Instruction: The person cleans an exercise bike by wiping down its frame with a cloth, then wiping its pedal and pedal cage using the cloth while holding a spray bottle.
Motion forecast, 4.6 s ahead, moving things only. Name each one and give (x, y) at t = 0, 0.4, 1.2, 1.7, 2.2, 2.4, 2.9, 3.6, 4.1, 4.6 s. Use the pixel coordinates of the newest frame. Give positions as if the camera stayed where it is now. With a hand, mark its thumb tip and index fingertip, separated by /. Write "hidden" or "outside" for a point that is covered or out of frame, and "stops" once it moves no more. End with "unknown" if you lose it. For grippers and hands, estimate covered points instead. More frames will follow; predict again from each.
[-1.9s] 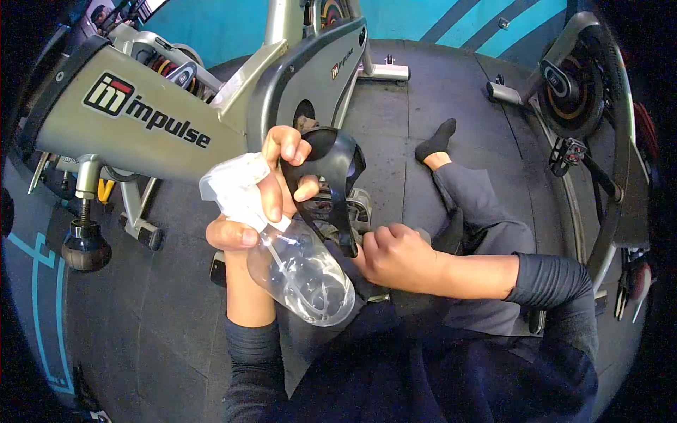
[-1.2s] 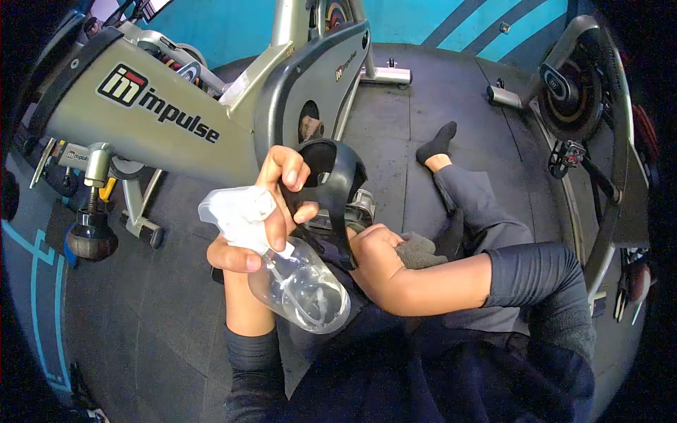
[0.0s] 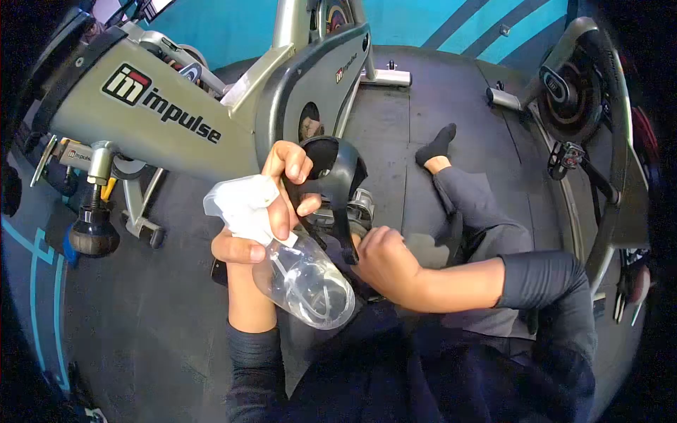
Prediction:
clear spray bottle with white trigger: (286, 261) (282, 267) (282, 268) (296, 241) (291, 287) (304, 292) (324, 281) (332, 282) stops
dark grey-green cloth: (425, 252) (422, 247) (413, 254) (412, 295) (353, 244) (350, 238) (398, 241) (437, 214) (339, 209) (319, 211)
metal bike pedal with black toe cage: (338, 203) (335, 206) (336, 206) (341, 183) stops
left hand: (246, 272)/(272, 243) (249, 277)/(275, 245) (249, 276)/(275, 247) (264, 216)/(280, 197) (283, 295)/(292, 267) (300, 296)/(306, 262) (328, 281)/(329, 259) (339, 286)/(344, 263) stops
right hand: (364, 250)/(376, 246) (369, 251)/(374, 245) (363, 260)/(366, 251) (366, 249)/(371, 245) (355, 245)/(357, 234) (355, 243)/(356, 230) (412, 225)/(405, 213) (441, 203)/(449, 186) (361, 216)/(333, 214) (345, 223)/(324, 222)

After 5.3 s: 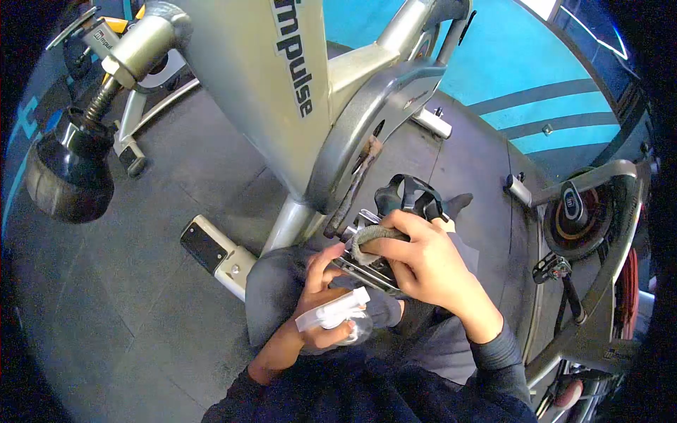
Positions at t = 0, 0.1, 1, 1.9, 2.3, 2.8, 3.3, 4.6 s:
dark grey-green cloth: (373, 240) (372, 241) (377, 246) (349, 257) (352, 259) (346, 261) (350, 258) (384, 241)
left hand: (349, 326)/(360, 301) (349, 326)/(360, 301) (347, 326)/(361, 304) (348, 323)/(359, 300) (354, 328)/(337, 258) (349, 326)/(322, 247) (350, 325)/(333, 259) (350, 327)/(364, 304)
right hand: (394, 259)/(373, 248) (395, 259)/(374, 248) (397, 262)/(375, 249) (372, 269)/(369, 259) (379, 274)/(373, 258) (377, 272)/(365, 256) (380, 276)/(371, 259) (407, 265)/(383, 246)

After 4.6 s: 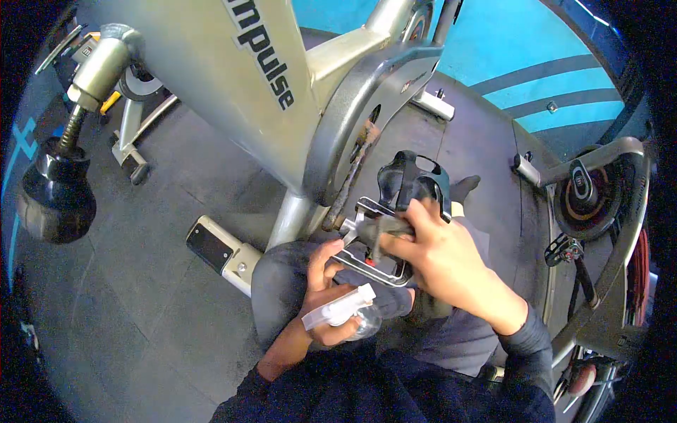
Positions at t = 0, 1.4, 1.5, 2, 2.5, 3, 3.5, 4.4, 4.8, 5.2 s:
dark grey-green cloth: (385, 233) (386, 232) (385, 232) (384, 233) (381, 228) (392, 228) (380, 216) (380, 216) (386, 220) (379, 209)
right hand: (410, 257)/(383, 238) (407, 254)/(373, 237) (408, 254)/(373, 237) (412, 259)/(377, 241) (407, 253)/(374, 231) (412, 257)/(385, 237) (409, 239)/(376, 218) (409, 238)/(376, 217) (409, 248)/(378, 227) (400, 241)/(375, 216)

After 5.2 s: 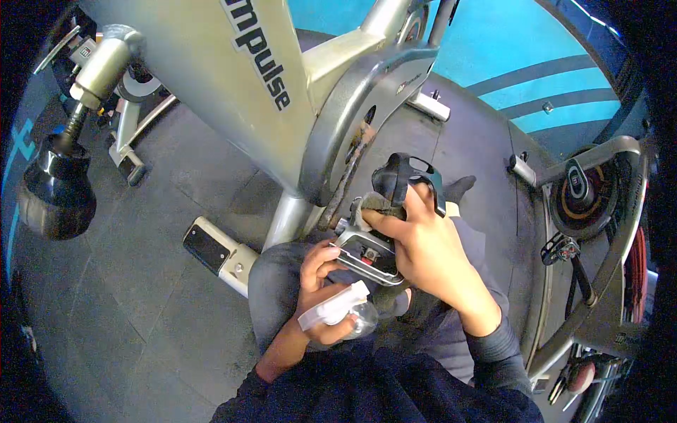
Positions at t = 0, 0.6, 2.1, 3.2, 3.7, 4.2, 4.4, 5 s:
clear spray bottle with white trigger: (343, 312) (343, 313) (343, 315) (345, 314) (355, 311) stops
dark grey-green cloth: (374, 208) (357, 244) (407, 254) (410, 260) (431, 295) (420, 285) (418, 286) (429, 284)
left hand: (349, 318)/(358, 294) (348, 316)/(357, 291) (348, 317)/(354, 298) (356, 322)/(357, 296) (360, 315)/(323, 248) (362, 316)/(322, 246) (360, 314)/(324, 249) (353, 316)/(348, 272)
right hand: (395, 240)/(370, 215) (377, 259)/(356, 247) (423, 263)/(402, 253) (425, 278)/(407, 261) (433, 304)/(423, 299) (424, 298)/(417, 291) (420, 300)/(414, 289) (407, 300)/(422, 283)

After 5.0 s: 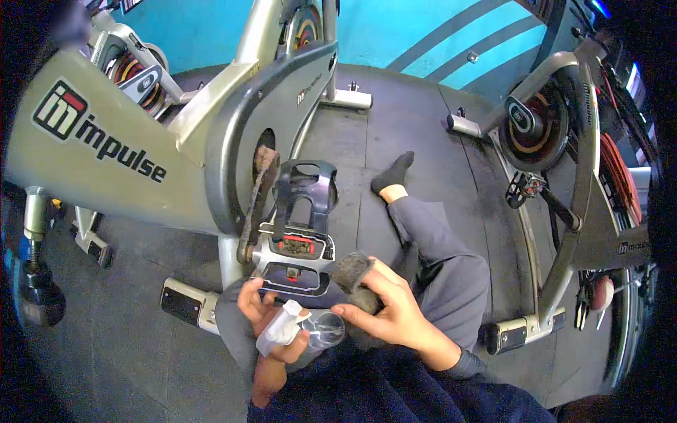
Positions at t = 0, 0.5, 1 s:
left hand: (303, 331)/(283, 292) (306, 332)/(251, 278) (306, 332)/(256, 279)
right hand: (338, 305)/(347, 285) (349, 294)/(346, 281) (349, 282)/(340, 267)

